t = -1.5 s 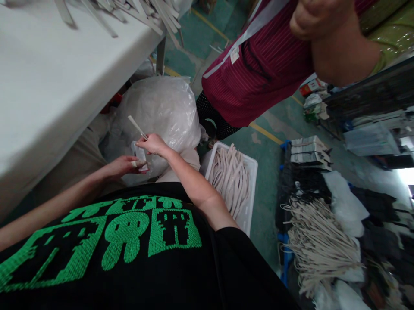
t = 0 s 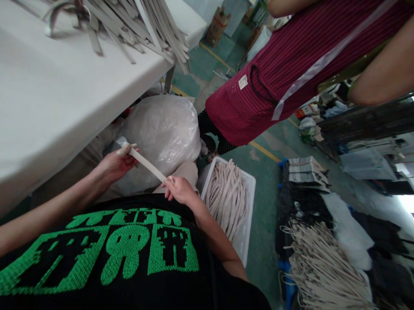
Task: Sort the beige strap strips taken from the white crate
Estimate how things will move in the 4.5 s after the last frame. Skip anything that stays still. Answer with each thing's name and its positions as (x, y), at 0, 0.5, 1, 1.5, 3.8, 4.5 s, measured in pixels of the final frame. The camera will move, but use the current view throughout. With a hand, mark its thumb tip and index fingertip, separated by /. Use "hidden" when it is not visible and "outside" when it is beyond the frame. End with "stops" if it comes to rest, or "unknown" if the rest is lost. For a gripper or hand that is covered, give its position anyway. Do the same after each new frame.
beige strap strip: (150, 167) (162, 164) (166, 164) (174, 165) (162, 170) (165, 201)
clear plastic sleeve: (123, 144) (137, 133) (142, 141) (141, 139) (162, 156) (152, 149)
left hand: (131, 147)/(136, 148) (159, 152)/(164, 158) (160, 150)/(167, 154) (164, 152)/(171, 154) unknown
right hand: (162, 179)/(160, 186) (169, 169)/(171, 179) (177, 168)/(177, 178) (183, 168)/(185, 179) (161, 152)/(153, 148) (183, 181)/(178, 190)

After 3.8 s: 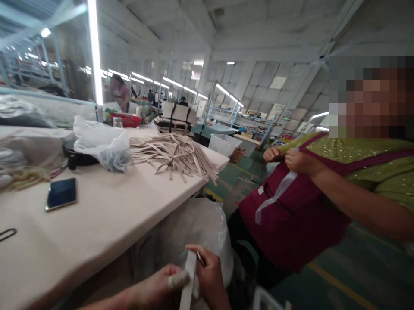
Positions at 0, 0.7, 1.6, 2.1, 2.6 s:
beige strap strip: (188, 284) outside (193, 294) outside outside
clear plastic sleeve: (191, 263) (183, 252) (186, 298) outside outside
right hand: (192, 257)/(185, 250) outside (203, 277)/(201, 282) outside outside

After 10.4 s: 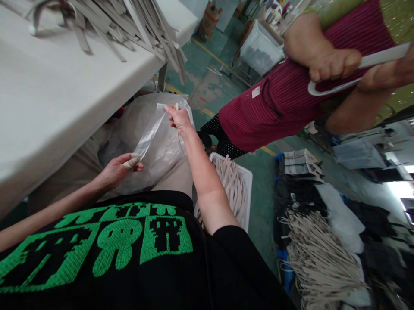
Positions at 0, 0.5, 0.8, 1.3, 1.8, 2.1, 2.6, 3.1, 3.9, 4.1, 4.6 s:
beige strap strip: (179, 133) (178, 133) (176, 141) (195, 185) (149, 161) (151, 165) (151, 165) (149, 161) (155, 171) (152, 169) (157, 164)
clear plastic sleeve: (149, 133) (153, 139) (149, 138) (143, 148) (132, 143) (132, 147) (141, 152) (133, 148) (141, 151) (131, 148) (130, 146)
left hand: (142, 159)/(141, 161) (148, 181)/(147, 183) (145, 164)/(142, 166) (151, 160)/(154, 160) (140, 148)/(137, 149) (137, 150)/(137, 151) (148, 161)/(146, 161) (149, 162)/(149, 161) (152, 166)/(150, 167) (146, 162)/(146, 160) (150, 157)/(148, 157)
right hand: (163, 105)/(164, 109) (163, 100)/(162, 103) (164, 118)/(161, 123) (138, 169)/(139, 168) (151, 171)/(151, 176) (156, 175)/(158, 183) (153, 172)/(153, 178) (156, 169)/(153, 159) (159, 177)/(154, 179) (159, 179)/(156, 174) (165, 172)/(164, 156)

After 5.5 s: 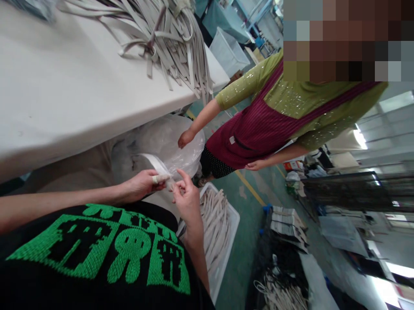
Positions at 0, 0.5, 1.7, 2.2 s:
beige strap strip: (169, 181) (169, 180) (179, 194) (193, 209)
clear plastic sleeve: (155, 164) (157, 164) (168, 167) (174, 187)
left hand: (170, 176)/(164, 178) (168, 174)/(163, 175) (174, 180)/(170, 178) (158, 153)/(166, 154)
right hand: (175, 187)/(178, 171) (174, 190)/(177, 175) (179, 196)/(173, 190) (225, 224)/(218, 220)

